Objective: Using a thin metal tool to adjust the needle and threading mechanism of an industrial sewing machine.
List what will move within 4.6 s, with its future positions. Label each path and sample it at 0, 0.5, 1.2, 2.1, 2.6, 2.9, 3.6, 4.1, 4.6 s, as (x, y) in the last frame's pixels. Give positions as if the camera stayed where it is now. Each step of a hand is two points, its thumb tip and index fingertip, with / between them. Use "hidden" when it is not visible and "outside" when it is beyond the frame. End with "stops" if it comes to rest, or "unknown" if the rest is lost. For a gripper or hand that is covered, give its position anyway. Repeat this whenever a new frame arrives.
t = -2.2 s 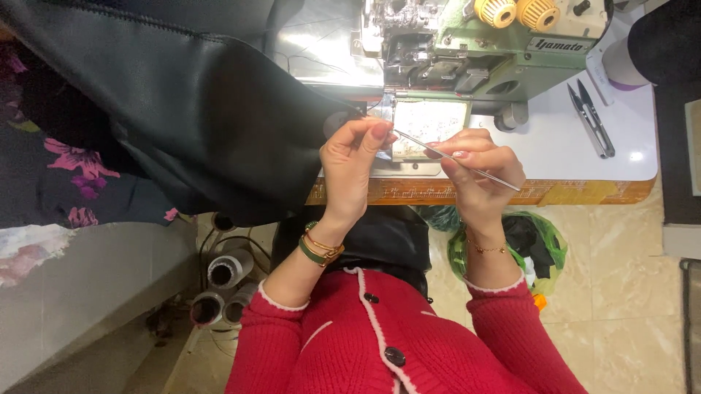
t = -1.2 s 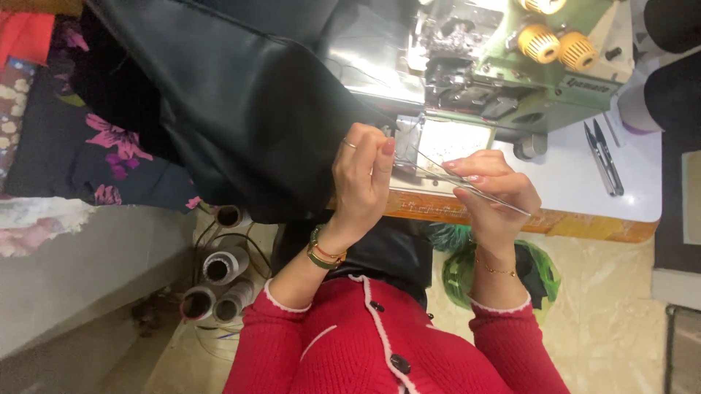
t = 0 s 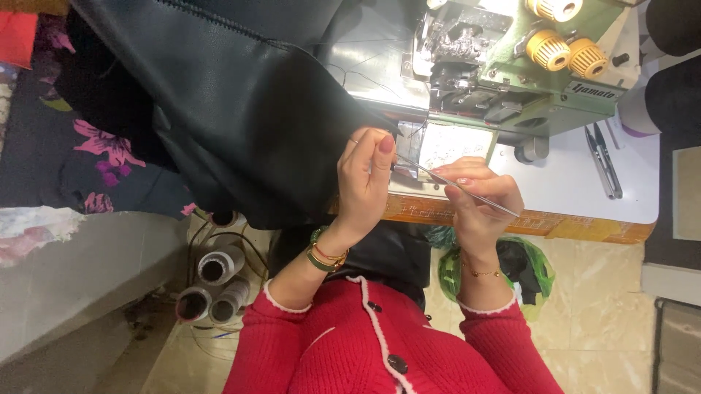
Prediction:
long curved metal tweezers: (460, 188) (460, 186) (489, 147) (508, 137) (493, 122) (489, 115) (489, 115) (490, 115) (491, 121)
left hand: (383, 140)/(390, 166) (381, 139)/(390, 163) (365, 181)/(376, 183) (381, 179)/(386, 186) (422, 174)/(426, 170) (413, 181)/(416, 179) (392, 174)/(398, 176) (390, 176)/(394, 179) (407, 187)/(408, 191)
right hand: (445, 182)/(461, 190) (445, 180)/(461, 188) (492, 141)/(498, 155) (512, 135)/(522, 146) (494, 116)/(501, 127) (491, 110)/(497, 122) (487, 110)/(494, 119) (489, 111)/(493, 121) (491, 116)/(497, 123)

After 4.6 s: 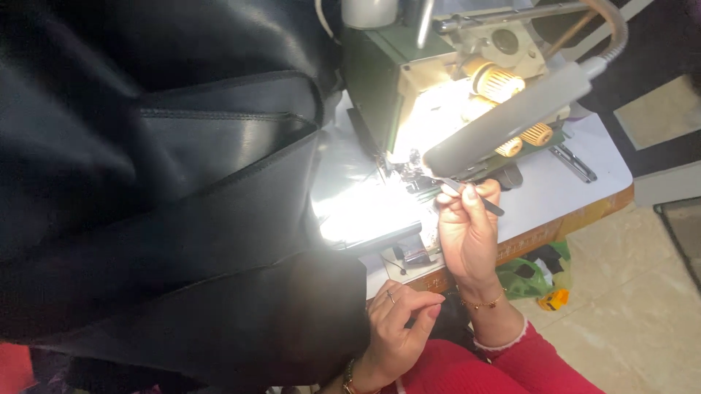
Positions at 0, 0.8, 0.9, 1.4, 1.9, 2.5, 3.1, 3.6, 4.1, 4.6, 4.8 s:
long curved metal tweezers: (470, 195) (459, 188) (459, 187) (459, 185) (474, 194) (509, 197) (491, 182) (490, 180) (523, 199) (528, 263) (523, 265)
left hand: (436, 302)/(438, 303) (452, 307)/(455, 306) (452, 307)/(455, 305) (444, 308)/(447, 307) (455, 313)/(457, 313) (481, 323)/(482, 322) (479, 327)/(484, 326) (479, 327)/(483, 327) (462, 316)/(463, 310) (463, 248)/(463, 236) (446, 246)/(449, 245)
right hand: (468, 190)/(477, 196) (456, 180)/(463, 190) (457, 180)/(463, 188) (462, 180)/(468, 189) (478, 197)/(482, 203) (497, 190)/(512, 195) (471, 177)/(487, 181) (468, 174)/(478, 182) (517, 192)/(527, 198) (526, 259)/(540, 263) (523, 264)/(536, 266)

